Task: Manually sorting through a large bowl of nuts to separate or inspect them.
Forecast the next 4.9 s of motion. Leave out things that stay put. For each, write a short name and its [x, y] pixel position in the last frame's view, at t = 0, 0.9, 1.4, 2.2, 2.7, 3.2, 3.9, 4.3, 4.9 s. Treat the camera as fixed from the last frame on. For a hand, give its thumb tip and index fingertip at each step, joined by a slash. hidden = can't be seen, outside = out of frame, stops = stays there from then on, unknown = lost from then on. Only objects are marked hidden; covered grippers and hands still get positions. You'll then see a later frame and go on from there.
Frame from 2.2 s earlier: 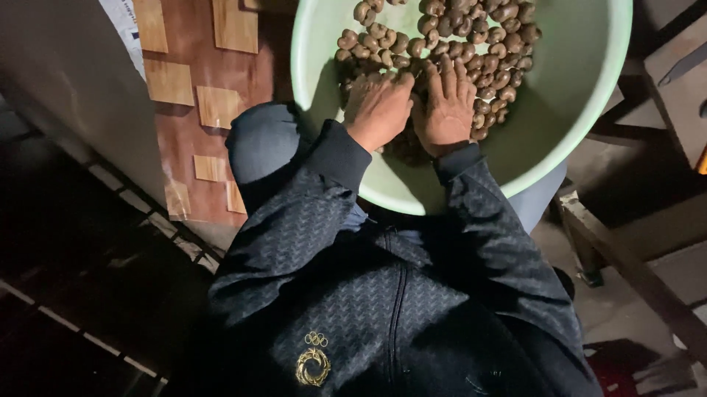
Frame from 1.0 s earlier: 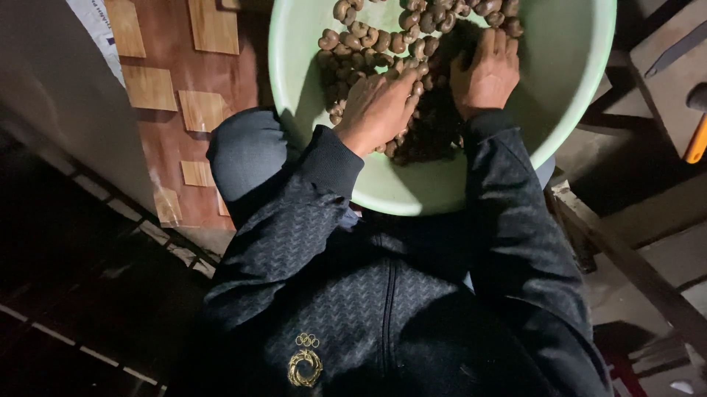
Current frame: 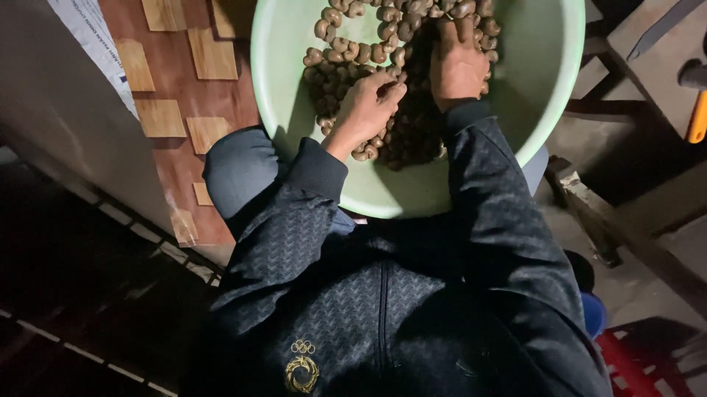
handful of brown cashew nuts: [389, 92] [391, 92] [395, 92] [398, 111] [399, 99] [393, 101] [397, 107] [397, 103] [390, 100]
left hand: [400, 90]/[403, 86] [405, 81]/[406, 101] [407, 80]/[408, 99] [404, 99]/[406, 99] [410, 99]/[400, 84] [405, 99]/[409, 96] [416, 97]/[405, 116] [413, 97]/[416, 99] [408, 84]/[406, 100]
right hand: [442, 46]/[444, 23] [483, 61]/[495, 47] [465, 81]/[482, 63] [420, 135]/[426, 117] [476, 93]/[480, 78] [453, 93]/[456, 82] [430, 103]/[431, 92] [451, 62]/[460, 43] [402, 128]/[411, 112]

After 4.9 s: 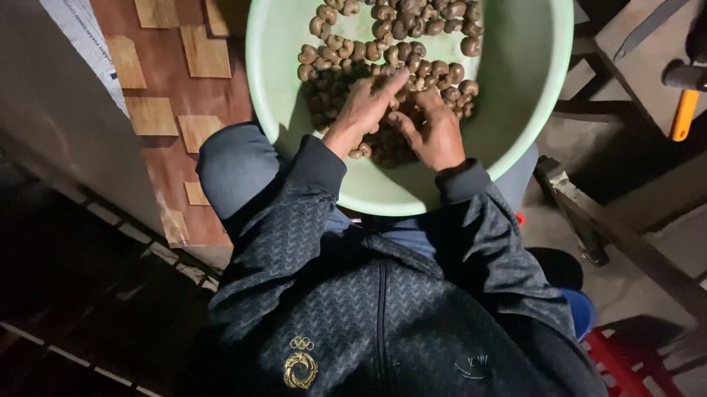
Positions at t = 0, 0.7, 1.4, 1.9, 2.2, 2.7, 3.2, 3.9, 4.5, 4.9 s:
handful of brown cashew nuts: [387, 90] [389, 96] [381, 88] [369, 81] [368, 78] [371, 78] [378, 80] [385, 83] stops
left hand: [404, 72]/[401, 92] [412, 88]/[394, 79] [397, 77]/[397, 83] [383, 57]/[390, 68] [380, 51]/[383, 67] [383, 55]/[383, 71] [394, 62]/[388, 56] [402, 66]/[396, 61] [405, 71]/[404, 73] [407, 72]/[406, 74]
right hand: [398, 118]/[407, 102] [420, 59]/[428, 39] [419, 60]/[422, 47] [391, 92]/[388, 86] [404, 54]/[403, 33] [394, 45]/outside [403, 84]/[417, 54] [430, 7]/outside [440, 2]/outside [431, 4]/outside

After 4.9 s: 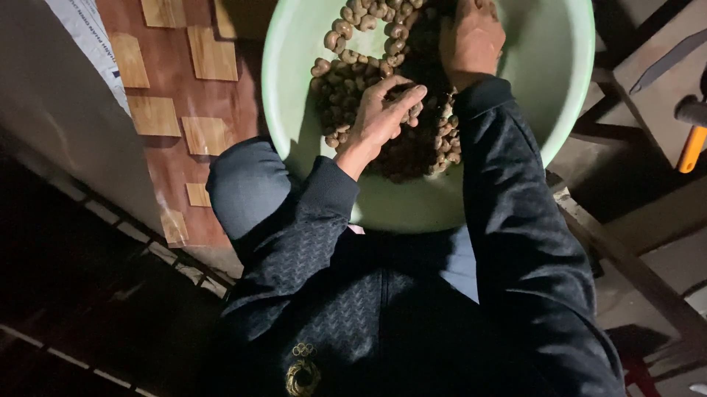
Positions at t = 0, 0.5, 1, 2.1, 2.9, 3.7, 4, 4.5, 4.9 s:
handful of brown cashew nuts: [403, 101] [405, 99] [402, 103] [402, 104] [399, 106] [400, 107] [399, 106] [405, 97] [398, 125]
left hand: [422, 92]/[420, 92] [423, 94]/[422, 87] [419, 93]/[418, 94] [420, 99]/[418, 96] [416, 102]/[417, 96] [419, 102]/[415, 100] [416, 102]/[415, 98] [424, 85]/[422, 75] [427, 106]/[414, 96]
right hand: [448, 17]/outside [497, 35]/[490, 21] [448, 2]/[459, 6] [469, 90]/[466, 77] [457, 82]/[461, 69] [454, 100]/[491, 65] [454, 79]/[462, 64] [452, 64]/[456, 57] [421, 140]/[412, 151]

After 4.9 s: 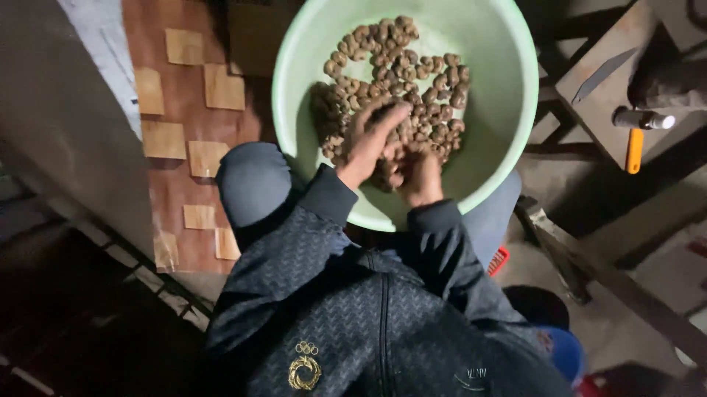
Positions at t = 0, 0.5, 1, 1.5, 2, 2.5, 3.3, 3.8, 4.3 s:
handful of brown cashew nuts: [384, 124] [388, 184] [396, 196] [390, 197] [546, 239] [485, 275] hidden hidden hidden
left hand: [407, 104]/[397, 101] [411, 183]/[411, 181] [420, 193]/[421, 190] [399, 175]/[406, 174] [379, 170]/[381, 170] [367, 166]/[369, 169] [381, 162]/[383, 161] [396, 150]/[396, 150] [407, 135]/[403, 122]
right hand: [405, 141]/[398, 151] [371, 198]/[384, 169] [380, 185]/[384, 175] [397, 175]/[394, 194] [575, 211]/[550, 221] [494, 262]/[489, 273] [558, 174]/[606, 163] [502, 180]/[526, 167] [498, 186]/[519, 172]

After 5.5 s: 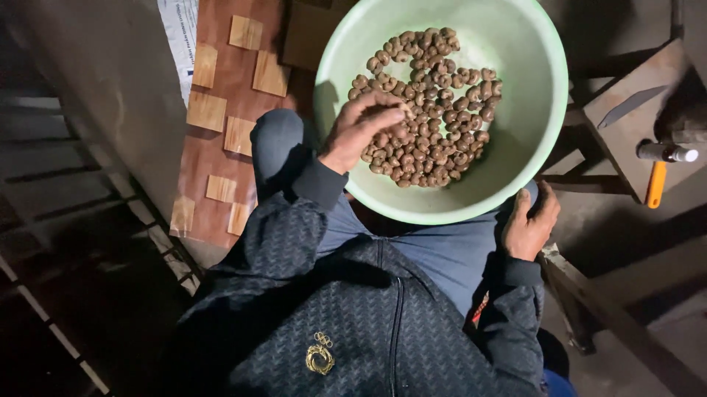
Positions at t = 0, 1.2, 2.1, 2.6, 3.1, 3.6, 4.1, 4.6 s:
small bunch of brown cashew nuts: [391, 119] [369, 106] [381, 105] [361, 93] [370, 103] [378, 116] [386, 130] [399, 135]
left hand: [401, 115]/[401, 107] [372, 96]/[368, 97] [396, 90]/[399, 95] [357, 65]/[370, 71] [373, 93]/[382, 83] [383, 109]/[381, 113] [389, 124]/[387, 128] [408, 128]/[405, 130]
right hand: [522, 191]/[541, 181] [525, 201]/[550, 192] [521, 192]/[550, 185] [382, 157]/[402, 132] [396, 186]/[410, 161] [396, 186]/[418, 166] [407, 185]/[422, 161] [444, 167]/[450, 155]

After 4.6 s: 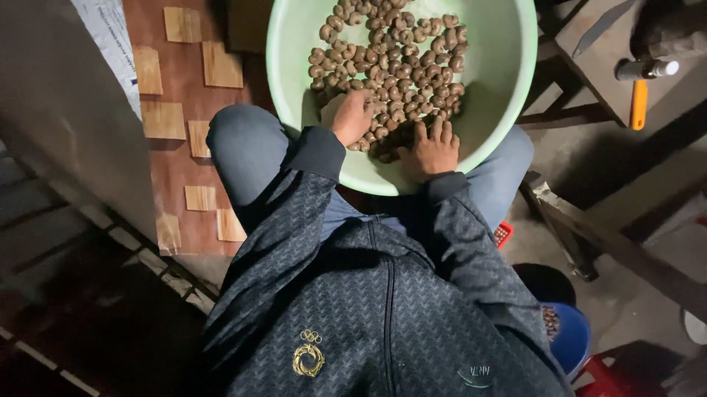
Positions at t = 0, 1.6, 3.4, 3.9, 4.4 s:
left hand: [371, 100]/[369, 102] [381, 96]/[378, 90] [371, 120]/[367, 121] [367, 113]/[368, 98] [377, 111]/[383, 116]
right hand: [415, 135]/[420, 121] [387, 61]/[392, 26] unknown

